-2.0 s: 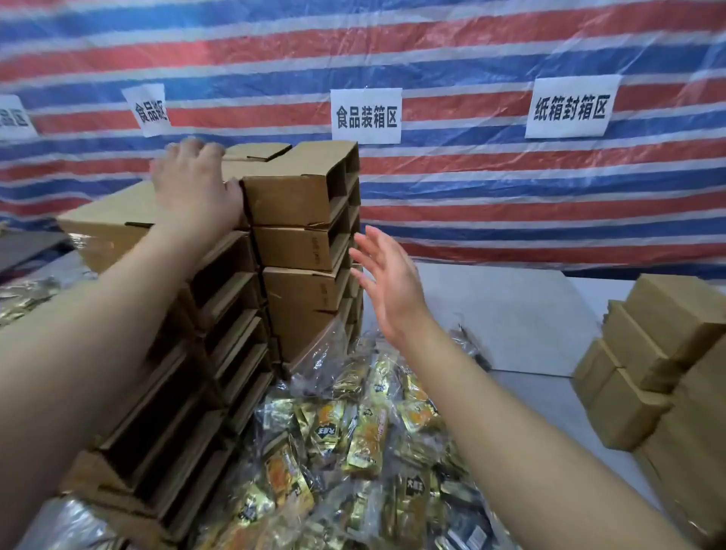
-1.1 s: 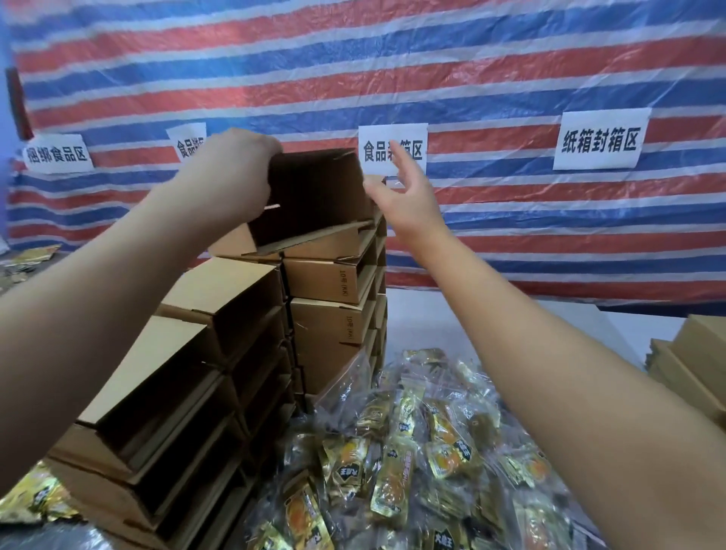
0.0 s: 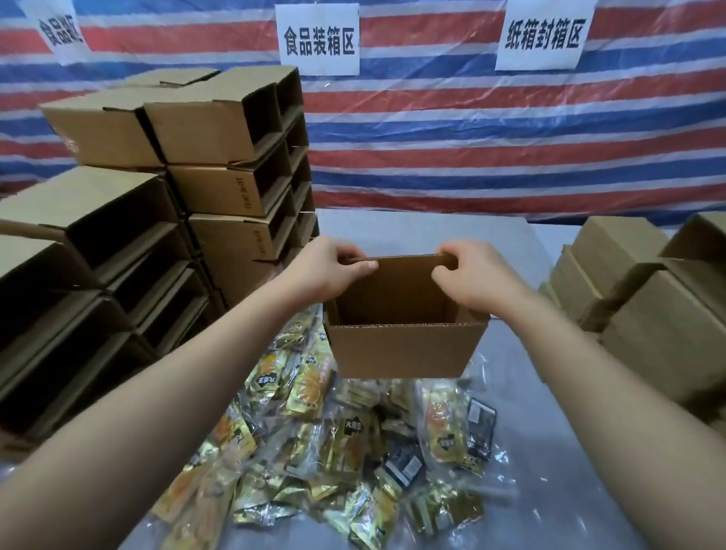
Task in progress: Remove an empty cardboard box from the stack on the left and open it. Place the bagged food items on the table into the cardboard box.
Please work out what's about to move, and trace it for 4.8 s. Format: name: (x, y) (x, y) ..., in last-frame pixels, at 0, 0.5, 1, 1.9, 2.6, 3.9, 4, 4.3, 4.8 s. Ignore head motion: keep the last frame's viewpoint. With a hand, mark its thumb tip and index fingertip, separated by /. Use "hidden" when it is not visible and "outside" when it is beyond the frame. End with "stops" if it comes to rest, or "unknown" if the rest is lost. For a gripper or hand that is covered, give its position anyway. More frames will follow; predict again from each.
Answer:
small open cardboard box: (403, 318) (388, 345) (343, 354) (348, 341) stops
clear bag of dark snack packets: (413, 293) (413, 293) (413, 293) (413, 293) (413, 293) (433, 292) (433, 270) (432, 188) (381, 179)
left hand: (376, 261)/(370, 265) (362, 293)/(359, 298) (333, 309)/(331, 317) (347, 259)/(346, 275) (392, 271)/(386, 271) (422, 284)/(427, 284) (425, 269)/(428, 265) (433, 178)/(434, 188) (378, 144)/(379, 170)
right hand: (436, 262)/(433, 266) (423, 299)/(419, 301) (377, 322)/(376, 327) (376, 304)/(381, 300) (421, 283)/(420, 286) (460, 281)/(455, 281) (458, 270)/(459, 272) (424, 180)/(438, 183) (366, 180)/(364, 172)

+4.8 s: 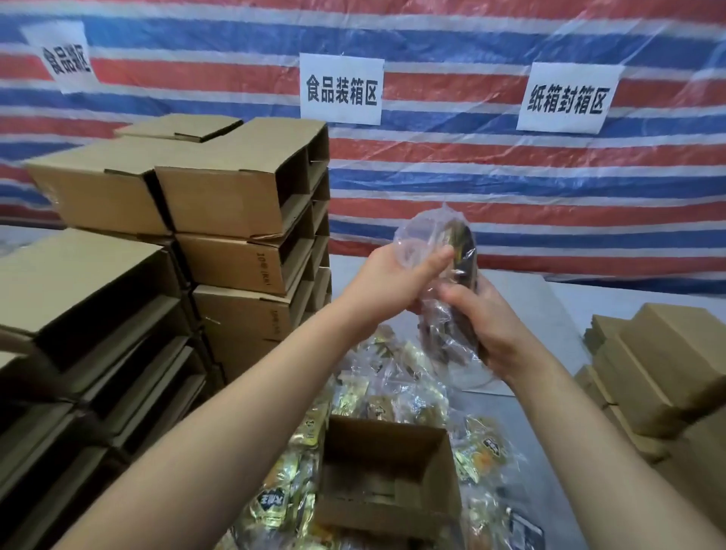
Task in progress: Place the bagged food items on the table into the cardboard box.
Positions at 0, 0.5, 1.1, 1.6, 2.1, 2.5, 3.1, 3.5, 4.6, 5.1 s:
small open cardboard box: (386, 479) (378, 514) (374, 500) (381, 499) (387, 498) (396, 493) (401, 475) (403, 482) (406, 497) (406, 497)
clear bag of dark snack packets: (448, 284) (369, 451) (356, 475) (361, 486) (380, 494) (380, 494) (380, 494) (380, 494) hidden hidden
clear bag of gold snack packets: hidden hidden hidden hidden hidden (397, 412) (407, 407) (382, 382) (407, 323) (404, 317)
left hand: (454, 246)/(445, 270) (340, 431)/(349, 413) (317, 428)/(335, 415) (324, 431)/(341, 417) (332, 425)/(347, 411) (387, 380)/(394, 372) (376, 432)/(407, 403) (370, 408)/(375, 404) (412, 302)/(387, 270) (395, 288)/(403, 317)
right hand: (431, 284)/(422, 267) (381, 471)/(369, 441) (368, 499)/(346, 473) (366, 487)/(373, 490) (380, 438)/(389, 458) (427, 428)/(426, 411) (436, 421)/(429, 423) (445, 427)/(436, 432) (403, 285)/(425, 286) (404, 288)/(406, 294)

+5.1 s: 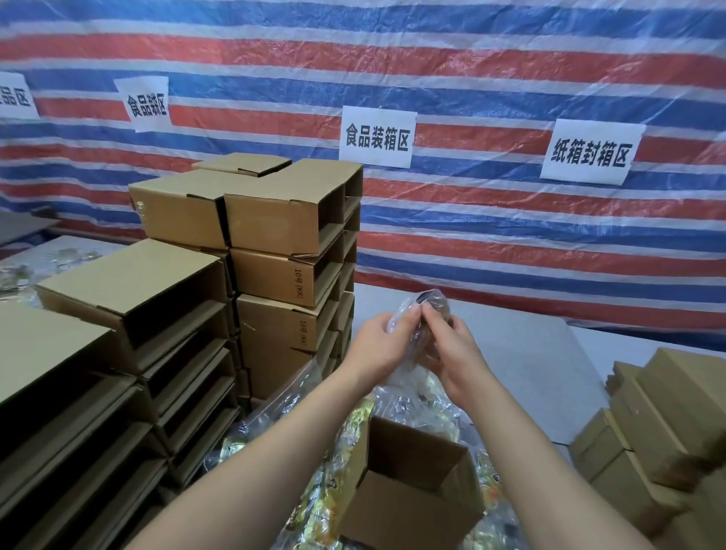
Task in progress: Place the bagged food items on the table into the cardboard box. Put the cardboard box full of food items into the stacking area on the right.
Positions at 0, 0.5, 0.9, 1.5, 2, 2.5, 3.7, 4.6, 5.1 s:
small open cardboard box: (411, 485) (411, 485) (411, 485) (411, 485) (409, 494) (403, 502) (427, 510) (566, 399) (562, 378)
clear bag of gold snack packets: (420, 329) (428, 331) (435, 339) (452, 375) (447, 399) (380, 498) (549, 381) stops
left hand: (413, 302)/(419, 330) (378, 292)/(394, 306) (397, 334)/(416, 318) (435, 399)/(433, 388) (380, 432)/(382, 407) (366, 439)/(379, 418) (378, 438)/(394, 420) (548, 404)/(549, 415) (546, 386)/(544, 387)
right hand: (421, 305)/(423, 312) (430, 309)/(419, 313) (471, 309)/(441, 321) (454, 340)/(424, 352) (422, 411)/(431, 357) (381, 506)/(357, 490) (456, 469)/(456, 480) (588, 423)/(583, 418) (576, 396)/(579, 394)

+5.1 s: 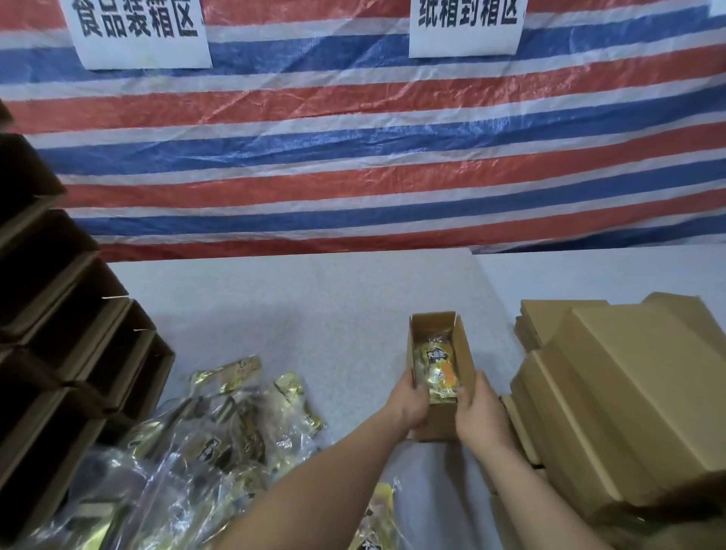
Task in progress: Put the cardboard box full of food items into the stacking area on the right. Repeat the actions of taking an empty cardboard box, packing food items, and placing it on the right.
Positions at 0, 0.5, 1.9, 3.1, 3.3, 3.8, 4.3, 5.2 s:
left hand: (426, 378)/(428, 375) (411, 392)/(398, 393) unknown

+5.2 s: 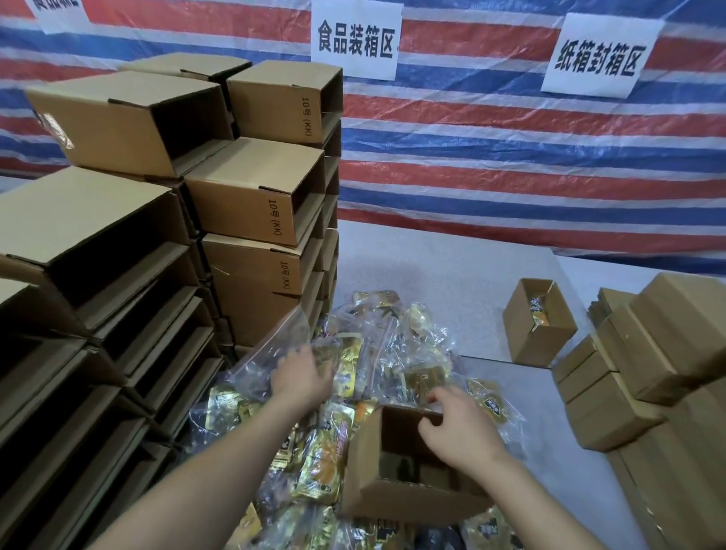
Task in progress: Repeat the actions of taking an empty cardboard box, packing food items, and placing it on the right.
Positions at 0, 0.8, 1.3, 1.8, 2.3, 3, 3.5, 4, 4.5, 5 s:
small open cardboard box: (414, 467) (414, 470) (429, 473) (429, 473) (427, 478) (419, 474) (419, 478) (418, 474) (419, 475) (432, 481)
clear bag of gold snack packets: (322, 361) (369, 328) (405, 306) (491, 319) (483, 386) (385, 471) (382, 474) (413, 482) stops
clear bag of gold snack packets: (349, 363) (349, 363) (349, 363) (349, 363) (349, 363) (349, 363) (349, 363) (349, 363) (352, 348) (345, 351)
left hand: (332, 365)/(306, 346) (380, 352)/(367, 335) (436, 326)/(392, 295) (517, 347)/(474, 314) (408, 419)/(402, 395) (384, 410)/(386, 424) (382, 416)/(383, 428) (378, 409)/(380, 426) (362, 359)/(358, 361) (362, 373)/(331, 350)
right hand: (421, 413)/(422, 391) (397, 408)/(398, 406) (435, 374)/(430, 355) (508, 309)/(464, 314) (480, 385)/(456, 377) (407, 489)/(381, 469) (392, 492)/(395, 491) (417, 421)/(416, 400) (419, 430)/(427, 425) (420, 436)/(432, 421)

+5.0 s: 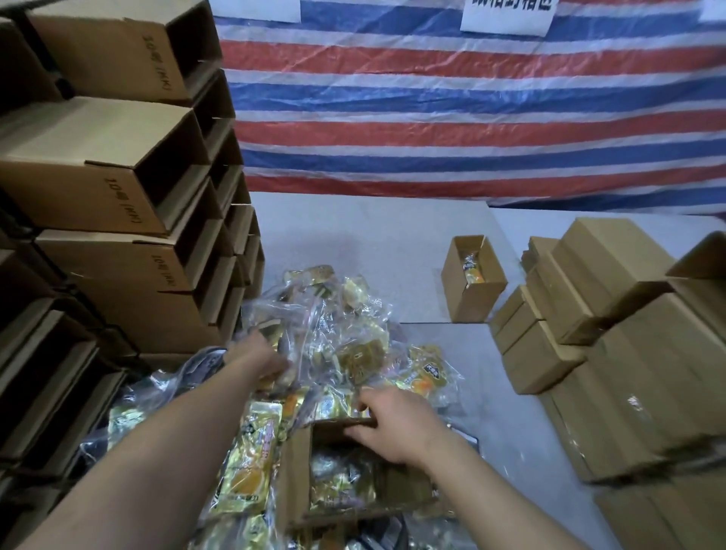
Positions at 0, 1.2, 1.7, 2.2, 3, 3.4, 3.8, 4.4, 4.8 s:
small open cardboard box: (354, 476) (362, 496) (362, 496) (351, 491) (354, 492) (350, 494) (349, 493) (349, 486) (441, 369)
clear bag of gold snack packets: (272, 340) (389, 274) (436, 309) (352, 399) (327, 468) (325, 479) (336, 477) (349, 469) (349, 469)
left hand: (290, 363)/(255, 342) (392, 254)/(381, 268) (342, 342)/(343, 330) (317, 411)/(325, 401) (324, 411)/(327, 410) (319, 411)/(322, 414) (315, 412)/(321, 418) (312, 403)/(321, 405) (394, 303)/(366, 296)
right hand: (343, 427)/(359, 406) (385, 234)/(362, 253) (429, 276)/(407, 279) (349, 425)/(331, 391) (346, 494)/(334, 482) (326, 492)/(337, 504) (330, 458)/(348, 480) (371, 427)/(366, 427) (470, 343)/(470, 345)

